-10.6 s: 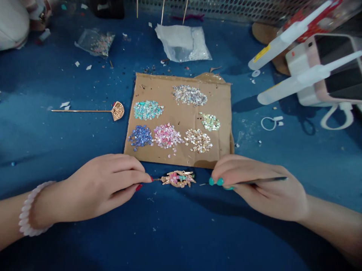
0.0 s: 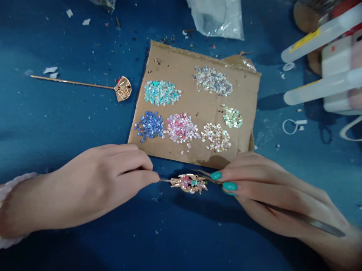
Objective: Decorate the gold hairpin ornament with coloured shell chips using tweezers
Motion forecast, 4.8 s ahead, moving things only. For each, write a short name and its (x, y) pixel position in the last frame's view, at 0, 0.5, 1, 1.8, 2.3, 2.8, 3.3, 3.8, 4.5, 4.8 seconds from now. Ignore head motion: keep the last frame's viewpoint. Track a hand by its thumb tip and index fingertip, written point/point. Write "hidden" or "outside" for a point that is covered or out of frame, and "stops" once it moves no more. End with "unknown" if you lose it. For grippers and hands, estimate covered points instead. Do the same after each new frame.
gold hairpin with floral shell-inlaid ornament: (187, 182) (187, 183) (186, 188) (189, 199) (191, 202) (195, 216) (197, 230) (197, 224) (197, 221) (199, 225)
curved metal tweezers: hidden hidden (271, 198) (273, 179) (265, 195) (263, 200) (260, 200) (260, 194) (254, 194) (253, 196)
left hand: (141, 175)/(155, 184) (141, 177)/(156, 185) (145, 180)/(153, 187) (139, 187)/(151, 183) (141, 189)/(153, 186) (140, 194)/(154, 195) (149, 203)/(154, 204) (142, 195)/(157, 198) (145, 191)/(157, 196) (146, 195)/(161, 194)

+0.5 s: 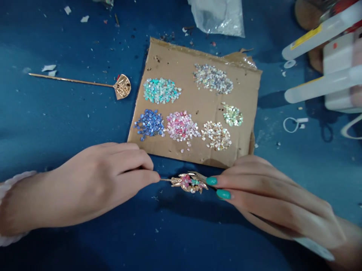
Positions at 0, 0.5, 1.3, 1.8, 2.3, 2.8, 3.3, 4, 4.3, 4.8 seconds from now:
gold hairpin with floral shell-inlaid ornament: (187, 181) (186, 186) (189, 198) (190, 201) (194, 215) (197, 228) (197, 222) (196, 219) (199, 224) (201, 220)
curved metal tweezers: hidden (271, 196) (273, 177) (265, 193) (263, 197) (260, 198) (260, 192) (253, 191) (253, 193) (252, 187)
left hand: (141, 176)/(156, 184) (145, 179)/(153, 186) (139, 186)/(151, 182) (141, 188)/(153, 185) (139, 192)/(154, 193) (148, 201)/(153, 202) (141, 193)/(156, 197) (144, 190)/(157, 195) (146, 193)/(160, 193) (150, 194)/(168, 195)

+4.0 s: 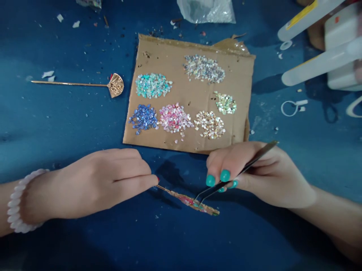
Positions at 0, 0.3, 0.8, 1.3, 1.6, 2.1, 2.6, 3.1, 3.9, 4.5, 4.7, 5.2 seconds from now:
left hand: (141, 178)/(155, 184) (143, 182)/(158, 181) (145, 181)/(165, 183) (146, 185)/(167, 187) (146, 186)/(168, 186) (146, 183)/(169, 188) (148, 183)/(168, 187) (149, 184)/(167, 187) (149, 186)/(166, 187) stops
right hand: (223, 185)/(225, 186) (226, 186)/(225, 187) (229, 179)/(225, 177) (231, 181)/(228, 179) (228, 185)/(224, 184) (226, 186)/(221, 186) (227, 187)/(221, 189) (223, 187)/(222, 193) (220, 184)/(221, 189) (221, 187)/(219, 189) (223, 186)/(219, 190) (220, 186)/(220, 191)

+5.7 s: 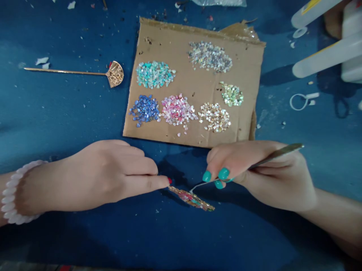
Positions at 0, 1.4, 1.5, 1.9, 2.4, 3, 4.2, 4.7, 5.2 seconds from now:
gold hairpin with floral shell-inlaid ornament: (191, 199) (189, 205) (189, 207) (189, 209) (189, 207) stops
curved metal tweezers: (249, 168) (241, 173) (239, 174) (238, 171) (242, 174) (233, 174) (240, 174) (236, 177) (239, 178)
left hand: (151, 181)/(166, 183) (151, 185)/(168, 183) (152, 186)/(167, 184) (148, 184)/(167, 185) (148, 186)/(166, 187) (148, 187)/(165, 185) (149, 187)/(167, 187) stops
right hand: (223, 177)/(225, 185) (220, 183)/(220, 189) (219, 181)/(221, 188) (217, 177)/(220, 183) (227, 187)/(222, 187) (220, 191)/(215, 188) (229, 190)/(220, 189) (222, 191)/(218, 192) (227, 193)/(221, 196)

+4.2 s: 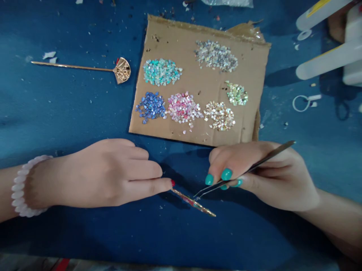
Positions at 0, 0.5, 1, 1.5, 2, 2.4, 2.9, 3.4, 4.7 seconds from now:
gold hairpin with floral shell-inlaid ornament: (193, 202) (192, 202) (192, 202) (192, 199) (191, 199) (192, 201) (191, 201) (190, 200) (189, 209)
curved metal tweezers: (247, 170) (242, 173) (245, 174) (247, 169) (244, 171) (251, 177) (248, 174) (248, 175) (247, 167)
left hand: (155, 183)/(171, 183) (154, 181)/(172, 182) (155, 180)/(173, 181) (154, 179)/(171, 181) (155, 181)/(171, 181) (154, 181)/(170, 182) (153, 180)/(170, 183) (155, 179)/(172, 182) (160, 178)/(147, 182)
right hand: (236, 186)/(227, 185) (228, 187)/(224, 188) (233, 189)/(227, 192) (235, 184)/(229, 184) (230, 186)/(224, 186) (227, 188)/(222, 194) (231, 188)/(224, 192) (231, 189)/(223, 194) (236, 174)/(241, 171)

